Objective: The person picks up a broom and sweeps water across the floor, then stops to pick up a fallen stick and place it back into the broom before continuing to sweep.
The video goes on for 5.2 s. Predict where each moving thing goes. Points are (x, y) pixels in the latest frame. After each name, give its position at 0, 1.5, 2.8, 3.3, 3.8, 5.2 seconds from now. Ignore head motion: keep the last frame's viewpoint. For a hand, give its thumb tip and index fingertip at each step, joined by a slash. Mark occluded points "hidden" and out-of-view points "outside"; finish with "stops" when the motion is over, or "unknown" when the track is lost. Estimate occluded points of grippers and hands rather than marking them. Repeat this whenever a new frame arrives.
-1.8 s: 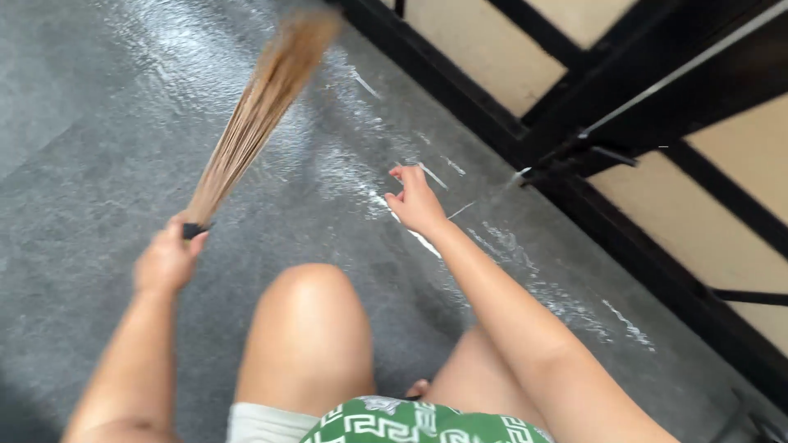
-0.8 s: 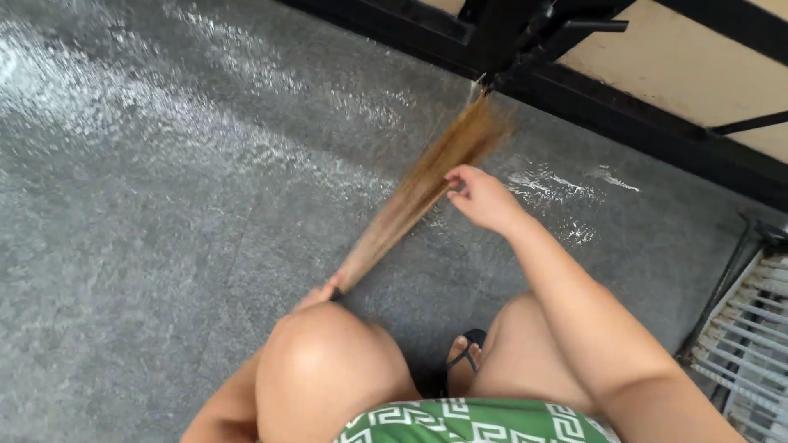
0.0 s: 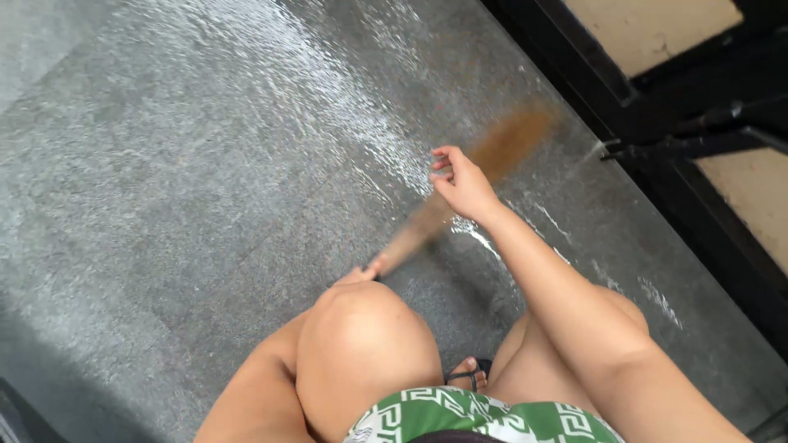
brown stick broom: (446, 197) (324, 132) (358, 129) (424, 206) (483, 256) (638, 264)
left hand: (367, 263)/(357, 266) (303, 275)/(286, 243) (339, 240)/(329, 205) (358, 303)/(368, 266) (359, 311)/(385, 288) (504, 264)/(543, 247)
right hand: (435, 181)/(438, 155) (320, 200)/(314, 173) (465, 291)/(468, 267) (549, 305)/(553, 279) (555, 291)/(554, 271) (637, 276)/(643, 257)

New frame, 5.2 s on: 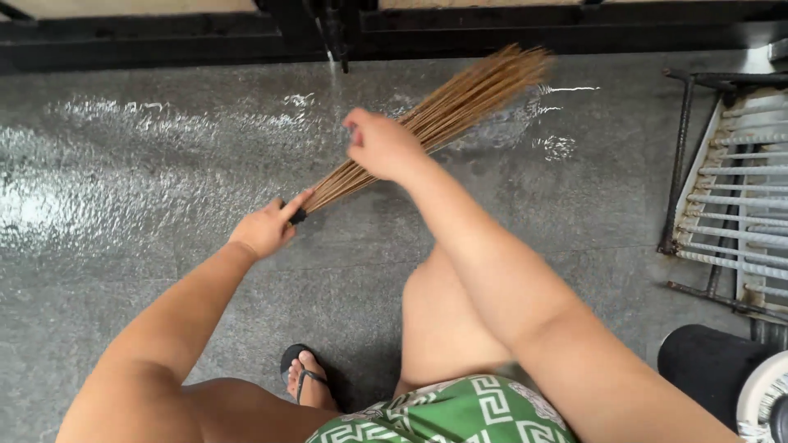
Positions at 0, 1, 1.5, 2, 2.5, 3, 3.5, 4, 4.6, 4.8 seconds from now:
brown stick broom: (415, 133) (392, 116) (357, 169) (352, 145) (409, 35) (420, 155) (452, 116) (504, 161) (469, 115) (490, 138)
left hand: (291, 232)/(309, 190) (250, 169)/(266, 138) (227, 158)/(257, 141) (259, 102)/(286, 100) (317, 81)/(340, 57) (332, 126)/(356, 120) (349, 133)/(373, 116) (412, 153)/(408, 147) (375, 144)/(393, 124) (393, 137)/(417, 128)
right hand: (356, 148)/(351, 127) (337, 113)/(343, 100) (317, 107)/(330, 94) (287, 112)/(313, 101) (254, 117)/(289, 105) (330, 139)/(363, 129) (370, 146)/(407, 143) (374, 138)/(414, 132) (395, 142)/(444, 131) (396, 137)/(444, 127)

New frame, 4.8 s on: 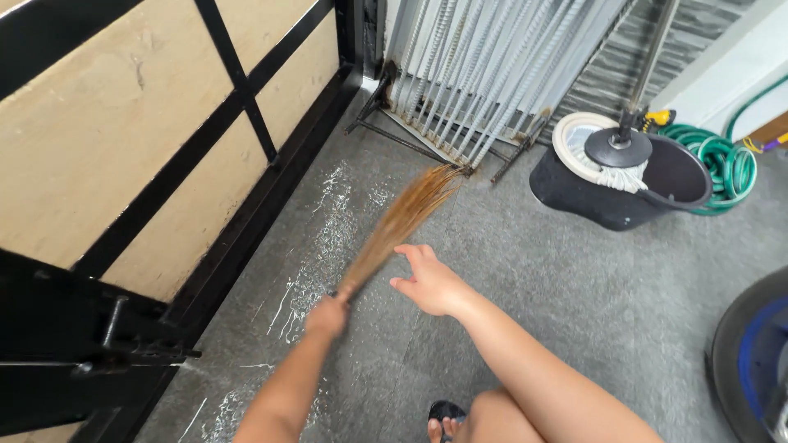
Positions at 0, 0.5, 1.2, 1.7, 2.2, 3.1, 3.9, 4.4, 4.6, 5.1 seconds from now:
brown stick broom: (392, 234) (334, 224) (261, 290) (258, 366) (333, 328) (512, 335) (488, 289) (469, 257) (354, 242) (352, 257)
left hand: (347, 305)/(351, 282) (314, 318)/(308, 290) (213, 407)/(216, 376) outside outside/(270, 416) (407, 395)/(422, 375) (439, 402)/(440, 367) (420, 329)/(421, 307) (320, 330)/(317, 302) (341, 355)/(330, 325)
right hand: (395, 282)/(402, 248) (383, 280)/(384, 248) (360, 299)/(359, 265) (339, 314)/(337, 279) (346, 312)/(347, 280) (441, 339)/(447, 304) (498, 337)/(510, 302) (481, 325)/(485, 291) (456, 312)/(457, 279) (406, 311)/(408, 279)

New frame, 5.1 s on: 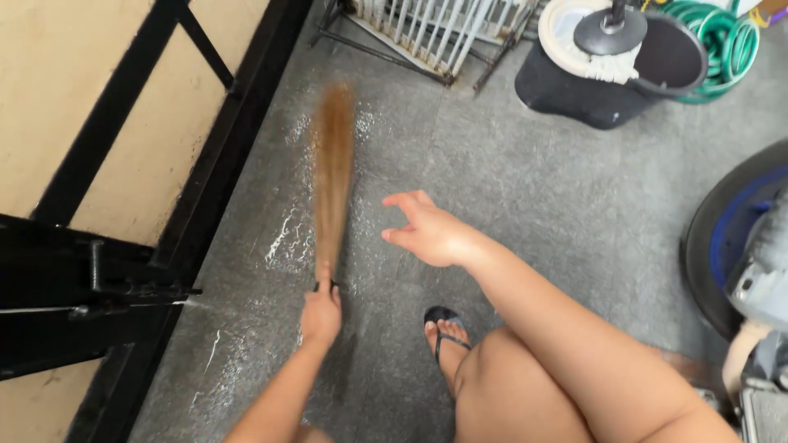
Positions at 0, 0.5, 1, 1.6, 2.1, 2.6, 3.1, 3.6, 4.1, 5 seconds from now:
brown stick broom: (331, 188) (313, 109) (345, 116) (343, 186) (338, 182) (295, 169) (305, 234) (257, 273) (304, 352) outside
left hand: (332, 286)/(318, 259) (287, 187)/(291, 163) (333, 205)/(328, 180) (320, 285)/(315, 261) (313, 279)/(315, 254) (307, 251)/(295, 226) (283, 347)/(278, 318) (292, 365)/(265, 345) outside outside
right hand: (386, 237)/(387, 203) (393, 218)/(389, 188) (374, 180)/(380, 148) (377, 187)/(380, 154) (371, 191)/(374, 155) (365, 196)/(368, 162) (340, 205)/(341, 167) (320, 273)/(313, 227) (366, 335)/(338, 304) outside

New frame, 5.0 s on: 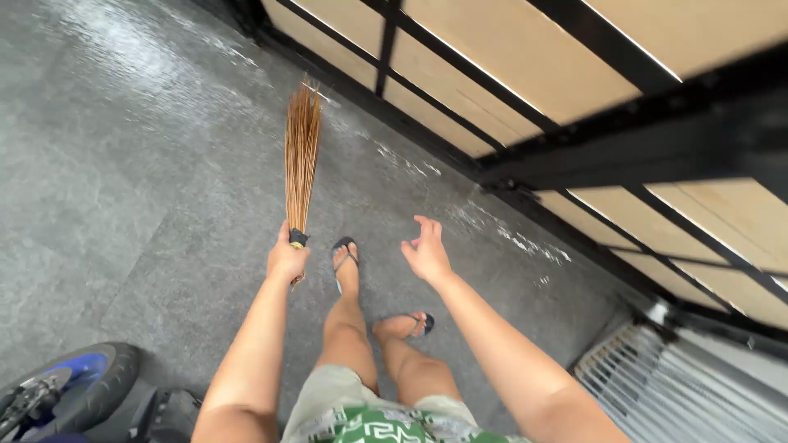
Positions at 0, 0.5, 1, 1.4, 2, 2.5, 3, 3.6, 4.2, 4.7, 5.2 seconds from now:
brown stick broom: (300, 166) (280, 111) (376, 169) (413, 178) (360, 167) (438, 222) (351, 215) (398, 246) (337, 312) (426, 255) (364, 207)
left hand: (303, 247)/(278, 217) (304, 178)/(279, 152) (350, 229)/(354, 206) (393, 248)/(382, 215) (371, 229)/(366, 224) (418, 274)/(411, 245) (369, 292)/(344, 267) (407, 314)/(394, 289) (392, 364)/(364, 350) (438, 323)/(419, 303) (385, 284)/(371, 261)
right hand: (404, 245)/(416, 218) (395, 215)/(408, 192) (401, 213)/(414, 194) (436, 230)/(453, 213) (458, 240)/(476, 224) (439, 247)/(454, 228) (460, 265)/(471, 244) (434, 311)/(441, 288) (429, 324)/(436, 300) (434, 319)/(442, 296) (438, 298)/(450, 278)

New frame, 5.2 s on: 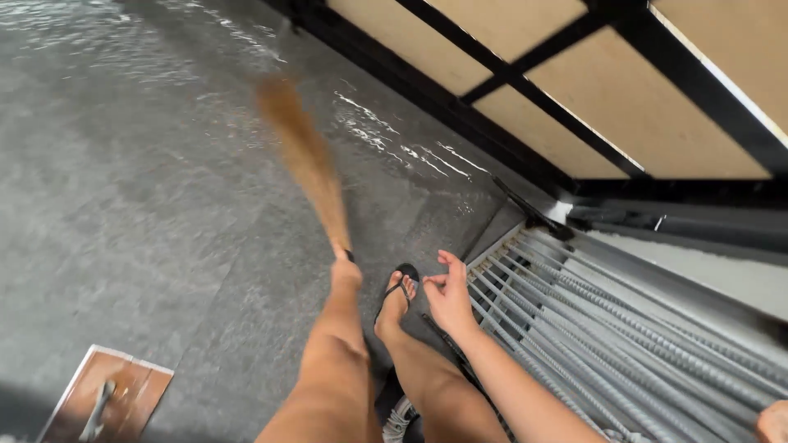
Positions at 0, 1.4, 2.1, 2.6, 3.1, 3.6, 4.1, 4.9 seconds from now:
brown stick broom: (314, 170) (517, 262) (539, 243) (531, 217) (544, 215) (531, 161) (479, 176) (540, 426)
left hand: (354, 266)/(333, 239) (483, 339)/(470, 297) (469, 222)/(485, 212) (490, 179)/(485, 166) (477, 240)/(487, 220) (476, 178)/(486, 162) (444, 173)/(445, 163) (519, 418)/(513, 411)
right hand: (428, 281)/(441, 253) (566, 355)/(589, 339) (567, 326)/(588, 329) (536, 327)/(555, 333) (552, 323)/(571, 328) (559, 328)/(583, 329) (548, 314)/(568, 316) (493, 428)/(501, 434)

